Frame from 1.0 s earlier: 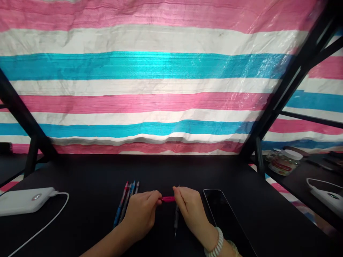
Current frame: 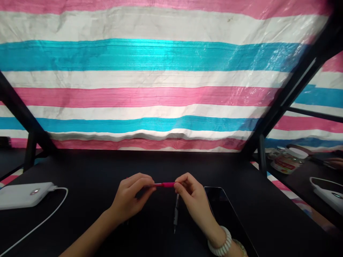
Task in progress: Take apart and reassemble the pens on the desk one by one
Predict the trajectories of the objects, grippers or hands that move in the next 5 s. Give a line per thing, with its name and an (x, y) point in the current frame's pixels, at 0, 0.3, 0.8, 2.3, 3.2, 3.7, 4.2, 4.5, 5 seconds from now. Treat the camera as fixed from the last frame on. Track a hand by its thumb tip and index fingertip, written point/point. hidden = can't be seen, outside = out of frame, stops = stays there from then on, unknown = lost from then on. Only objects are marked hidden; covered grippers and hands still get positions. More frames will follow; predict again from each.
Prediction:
pink retractable pen: (159, 185) (160, 187) (159, 187) (158, 187) (161, 180) (165, 176) (162, 178) (161, 180) (160, 182)
left hand: (153, 187)/(155, 186) (154, 187)/(156, 189) (155, 186)/(152, 184) (151, 180)/(153, 182) (146, 176)/(146, 172) (147, 176)/(145, 175) (148, 178)/(147, 176) (150, 180)/(149, 177) (155, 183)/(154, 181)
right hand: (173, 181)/(177, 186) (178, 178)/(176, 180) (177, 176)/(176, 192) (173, 182)/(177, 187) (181, 179)/(184, 181) (184, 177)/(187, 180) (185, 176)/(188, 180) (184, 177)/(187, 181) (176, 180)/(179, 180)

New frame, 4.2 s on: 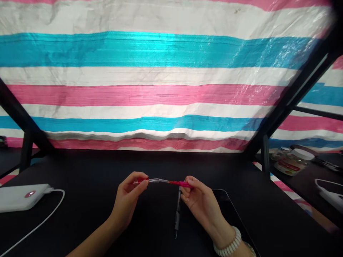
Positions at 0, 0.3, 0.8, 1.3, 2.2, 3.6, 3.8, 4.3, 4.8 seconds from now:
pink retractable pen: (162, 181) (162, 183) (161, 185) (160, 185) (159, 184) (158, 188) (158, 190) (158, 187) (155, 187)
left hand: (148, 181)/(147, 178) (150, 182)/(149, 180) (155, 186)/(154, 184) (153, 187)/(154, 184) (152, 185)/(153, 183) (151, 186)/(151, 184) (150, 187)/(152, 187) (153, 185)/(149, 179) (154, 186)/(148, 182)
right hand: (187, 179)/(190, 183) (186, 180)/(189, 184) (177, 183)/(181, 183) (175, 186)/(177, 183) (178, 183)/(178, 195) (176, 186)/(183, 203) (174, 184)/(184, 205) (172, 185)/(167, 198) (170, 192)/(168, 191)

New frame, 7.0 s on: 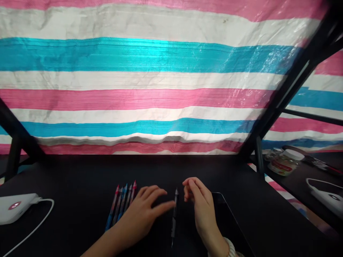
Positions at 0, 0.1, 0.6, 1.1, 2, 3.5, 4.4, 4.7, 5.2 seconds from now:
black retractable pen with grey grip: (175, 216) (175, 216) (156, 208) (159, 198) (161, 203) (159, 210) (156, 212) (155, 214) (152, 220)
left hand: (155, 206)/(174, 203) (165, 222)/(183, 224) (160, 212)/(171, 214) (152, 199)/(159, 197) (152, 208)/(160, 203) (149, 211)/(157, 215) (154, 205)/(154, 221) (156, 206)/(154, 225) (157, 211)/(150, 232)
right hand: (188, 178)/(183, 185) (188, 178)/(183, 186) (171, 187)/(168, 194) (166, 193)/(161, 199) (171, 183)/(184, 208) (169, 194)/(181, 215) (168, 194)/(173, 216) (167, 196)/(175, 216) (164, 202)/(174, 219)

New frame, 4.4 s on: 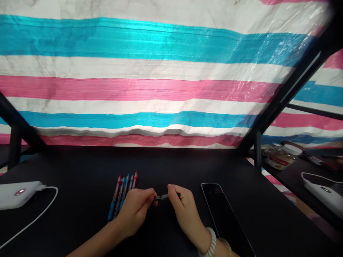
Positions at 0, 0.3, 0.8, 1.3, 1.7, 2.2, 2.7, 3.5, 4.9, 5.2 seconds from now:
black retractable pen with grey grip: (158, 198) (157, 200) (154, 205) (156, 182) (157, 185) (152, 180) stops
left hand: (155, 193)/(155, 208) (157, 194)/(155, 211) (158, 199)/(151, 218) (156, 186)/(152, 185) (154, 186)/(152, 185) (146, 177)/(147, 180) (146, 177)/(147, 180) (146, 178)/(147, 181) (145, 175)/(148, 177) (150, 181)/(150, 176)
right hand: (168, 184)/(174, 203) (167, 185)/(175, 203) (165, 191)/(174, 206) (176, 173)/(175, 184) (176, 173)/(176, 189) (179, 173)/(171, 186) (173, 177)/(172, 181) (172, 178)/(174, 187) (167, 183)/(169, 190) (167, 182)/(169, 189)

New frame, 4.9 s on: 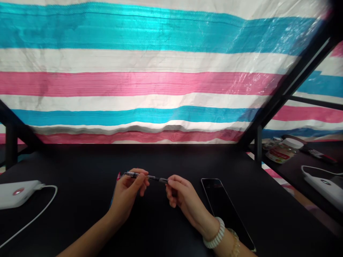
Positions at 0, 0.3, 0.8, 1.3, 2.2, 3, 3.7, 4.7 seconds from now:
black retractable pen with grey grip: (151, 177) (152, 177) (150, 175) (146, 170) (152, 175) (154, 180) (149, 174) (150, 178)
left hand: (144, 172)/(147, 174) (149, 179)/(149, 173) (145, 173)/(145, 169) (140, 168)/(141, 166) (146, 174)/(145, 171) (152, 181)/(151, 178) (146, 174)/(145, 171) (148, 176)/(148, 174)
right hand: (167, 180)/(169, 187) (167, 179)/(169, 186) (169, 182)/(171, 182) (174, 178)/(176, 182) (174, 175)/(176, 180) (169, 174)/(167, 194) (167, 178)/(167, 177) (167, 181)/(169, 197)

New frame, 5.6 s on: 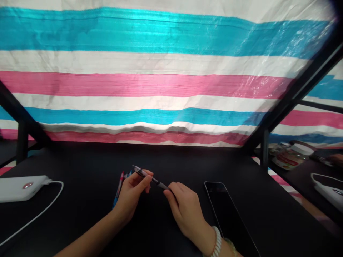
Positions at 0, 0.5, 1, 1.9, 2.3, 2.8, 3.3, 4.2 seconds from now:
black retractable pen with grey grip: (153, 179) (151, 182) (152, 182) (154, 195) (151, 194) (150, 195) (150, 190) (138, 180)
left hand: (151, 176)/(152, 175) (151, 178)/(152, 178) (151, 175)/(149, 162) (155, 181)/(147, 166) (154, 179)/(149, 164) (154, 180)/(149, 165) (152, 178)/(146, 159) (141, 167)/(135, 152)
right hand: (166, 189)/(169, 201) (165, 188)/(172, 209) (160, 188)/(161, 215) (166, 183)/(160, 201) stops

